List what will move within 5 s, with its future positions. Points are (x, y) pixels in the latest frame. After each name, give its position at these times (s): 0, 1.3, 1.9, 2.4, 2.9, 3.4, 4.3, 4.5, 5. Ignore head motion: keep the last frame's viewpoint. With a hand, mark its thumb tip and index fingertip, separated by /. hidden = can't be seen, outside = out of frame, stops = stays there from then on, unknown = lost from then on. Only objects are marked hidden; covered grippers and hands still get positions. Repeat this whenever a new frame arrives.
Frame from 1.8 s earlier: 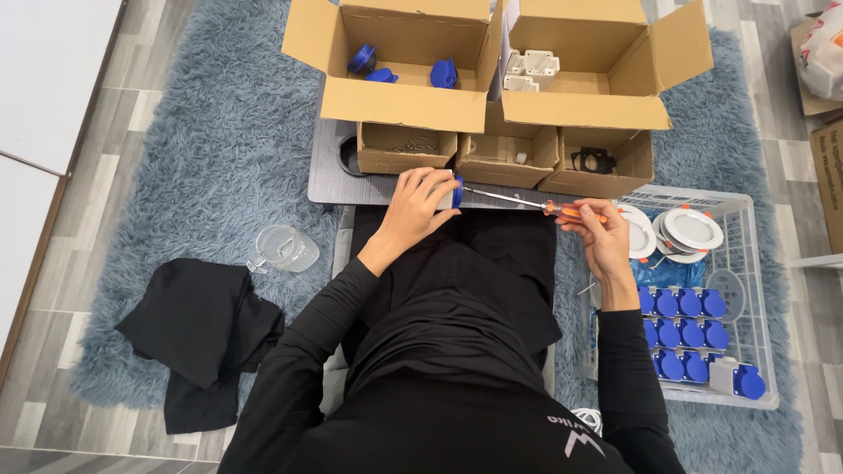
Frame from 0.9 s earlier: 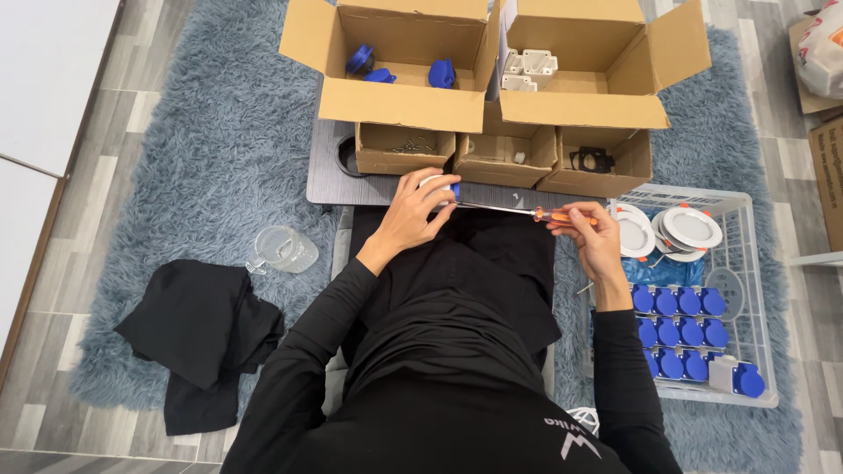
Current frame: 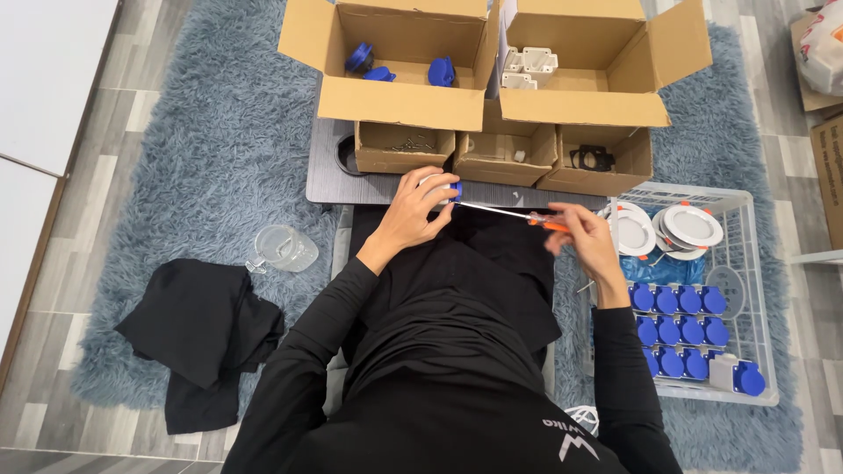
left hand: (454, 202)/(456, 193) (450, 205)/(457, 194) (452, 205)/(458, 195) (459, 199)/(462, 188) (459, 193)/(461, 189) (427, 151)/(427, 151) (450, 208)/(451, 170) (448, 211)/(452, 180) (452, 212)/(453, 198)
right hand: (565, 212)/(553, 205) (559, 214)/(557, 204) (564, 212)/(558, 205) (574, 215)/(566, 209) (577, 215)/(568, 209) (581, 214)/(571, 209) stops

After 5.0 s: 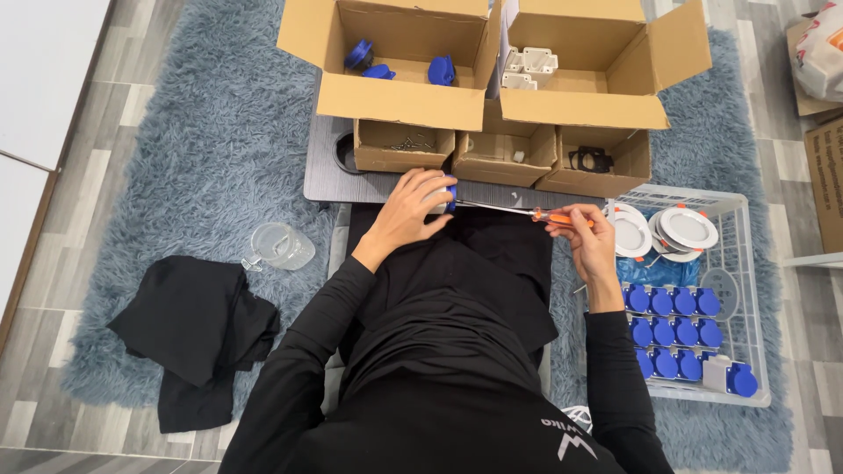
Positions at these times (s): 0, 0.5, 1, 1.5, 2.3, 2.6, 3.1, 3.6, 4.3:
orange-handled screwdriver: (532, 213) (529, 213) (529, 213) (526, 218) (528, 216) (527, 218) (534, 218) (536, 218) (488, 246)
left hand: (451, 212)/(451, 197) (454, 204)/(452, 193) (454, 205)/(454, 193) (451, 203)/(456, 195) (450, 204)/(457, 196) (450, 204)/(457, 196) (454, 203)/(456, 196) (456, 197)/(462, 192) (401, 137)/(397, 138)
right hand: (579, 210)/(569, 206) (576, 209)/(566, 206) (559, 214)/(556, 206) (564, 209)/(552, 202) (559, 211)/(557, 201) (556, 212)/(550, 206) (565, 214)/(557, 211) (569, 214)/(559, 211) (518, 238)/(512, 236)

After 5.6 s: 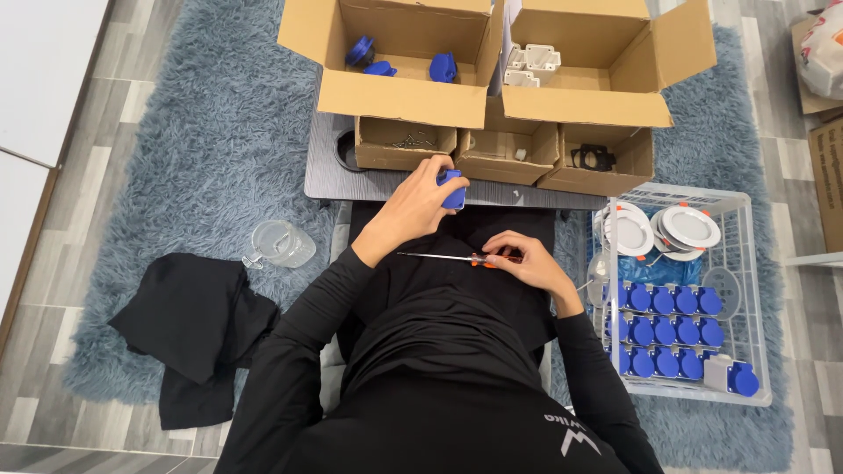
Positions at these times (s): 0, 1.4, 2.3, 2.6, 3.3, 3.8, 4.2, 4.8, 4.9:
orange-handled screwdriver: (472, 259) (472, 262) (472, 262) (471, 266) (510, 245) (513, 236) (510, 236) (507, 239) (504, 244)
blue socket with flip lid and black core: (452, 190) (471, 217) (436, 179) (431, 179) (414, 182) (421, 193) (417, 197) stops
left hand: (451, 212)/(464, 180) (484, 236)/(473, 208) (447, 190)/(429, 170) (429, 179)/(427, 161) (396, 170)/(421, 163) (437, 189)/(439, 188) (435, 185)/(435, 190) (435, 187)/(432, 199) (436, 188)/(432, 201)
right hand: (489, 260)/(486, 251) (496, 196)/(489, 190) (618, 156)/(614, 149) (501, 255)/(502, 250) (519, 263)/(517, 247) (520, 250)/(521, 237) (519, 249)/(521, 237) (514, 254)/(513, 241) (512, 258)/(507, 247)

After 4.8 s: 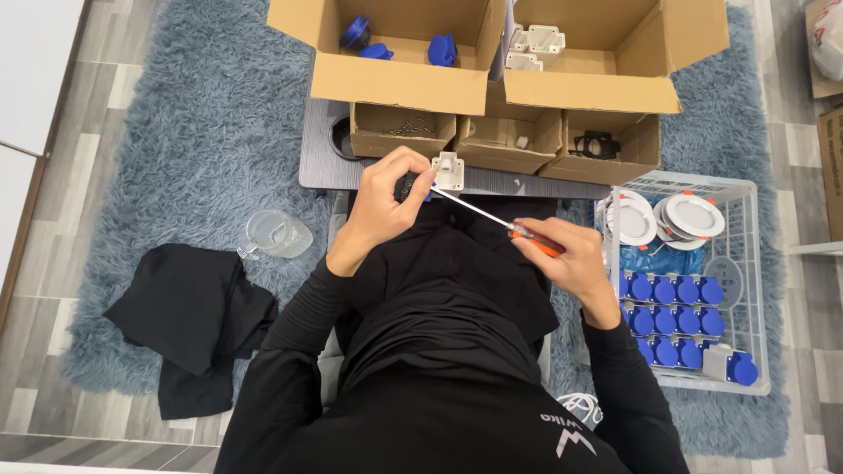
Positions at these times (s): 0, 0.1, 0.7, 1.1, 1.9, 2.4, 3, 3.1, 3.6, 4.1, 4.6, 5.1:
orange-handled screwdriver: (510, 226) (507, 232) (511, 228) (513, 230) (511, 229) (506, 230) (495, 234) (493, 233) (491, 232) (490, 232) (485, 236) (482, 243)
blue socket with flip lid and black core: (412, 186) (413, 187) (415, 183) (416, 182) (417, 175) (417, 175) (412, 173) (409, 171) (406, 169) stops
left hand: (434, 169)/(431, 182) (435, 170)/(432, 184) (437, 163)/(434, 173) (436, 165)/(433, 175) (436, 162)/(432, 170) (444, 171)/(429, 178) (447, 170)/(426, 179) (444, 165)/(426, 178) (436, 160)/(419, 174) stops
right hand: (517, 239)/(517, 225) (515, 243)/(510, 232) (515, 243)/(516, 227) (516, 244)/(517, 229) (512, 242)/(514, 226) (506, 242)/(508, 226) (500, 250)/(496, 235) (495, 250)/(496, 233) (493, 245)/(498, 228) (488, 243)/(494, 225) (483, 248)/(486, 230) (485, 258)/(486, 242)

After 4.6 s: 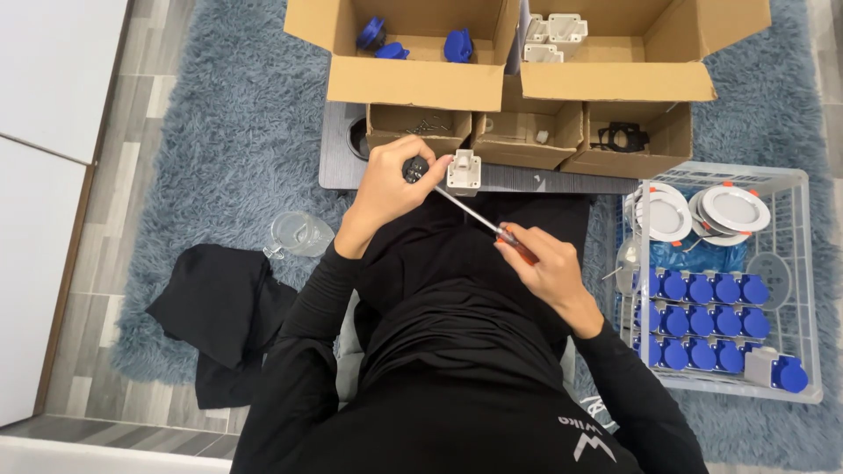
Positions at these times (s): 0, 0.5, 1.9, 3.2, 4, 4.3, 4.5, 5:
orange-handled screwdriver: (499, 233) (494, 240) (493, 243) (482, 240) (485, 253) stops
blue socket with flip lid and black core: (416, 169) (411, 171) (411, 172) (405, 163) (468, 207) (473, 213) (478, 227) (480, 239)
left hand: (448, 161)/(429, 175) (442, 160)/(425, 174) (443, 158)/(426, 176) (439, 173)/(416, 143) (467, 188)/(490, 182) (466, 193)/(497, 193) (459, 194)/(491, 203) (466, 215)/(485, 249)
right hand: (499, 245)/(503, 226) (500, 255)/(502, 239) (502, 259)/(501, 241) (492, 253)/(488, 239) (465, 234)/(482, 185) (463, 226)/(476, 187) (463, 247)/(477, 202) (524, 235)/(496, 230)

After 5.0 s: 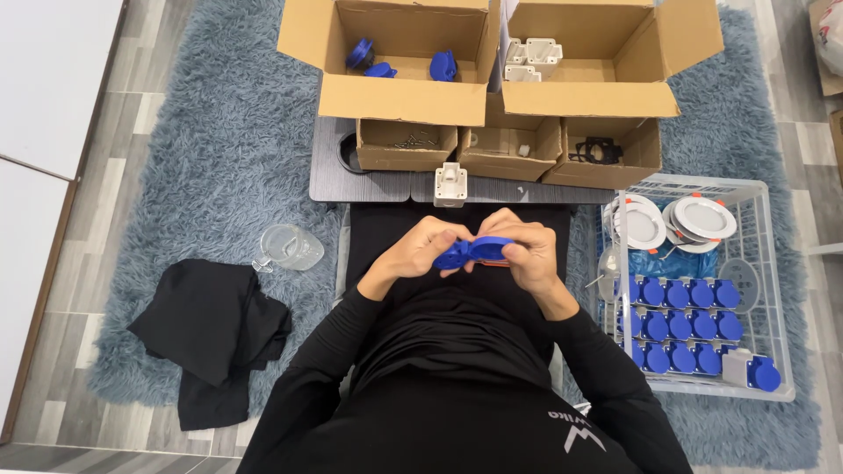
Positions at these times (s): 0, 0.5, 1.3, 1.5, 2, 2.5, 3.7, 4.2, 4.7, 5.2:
blue socket with flip lid and black core: (466, 252) (464, 248) (471, 219) (473, 224) (466, 224) stops
left hand: (452, 229)/(470, 262) (451, 223)/(474, 229) (477, 238)/(478, 202) (482, 246)/(481, 204) (465, 229)/(474, 203) (473, 239)/(469, 195) (470, 246)/(471, 209) (468, 241)/(470, 201) stops
right hand: (507, 246)/(481, 244) (450, 268)/(465, 228) (479, 229)/(487, 193) (484, 224)/(483, 196) (485, 224)/(477, 208) (484, 229)/(482, 201) (476, 234)/(477, 206) stops

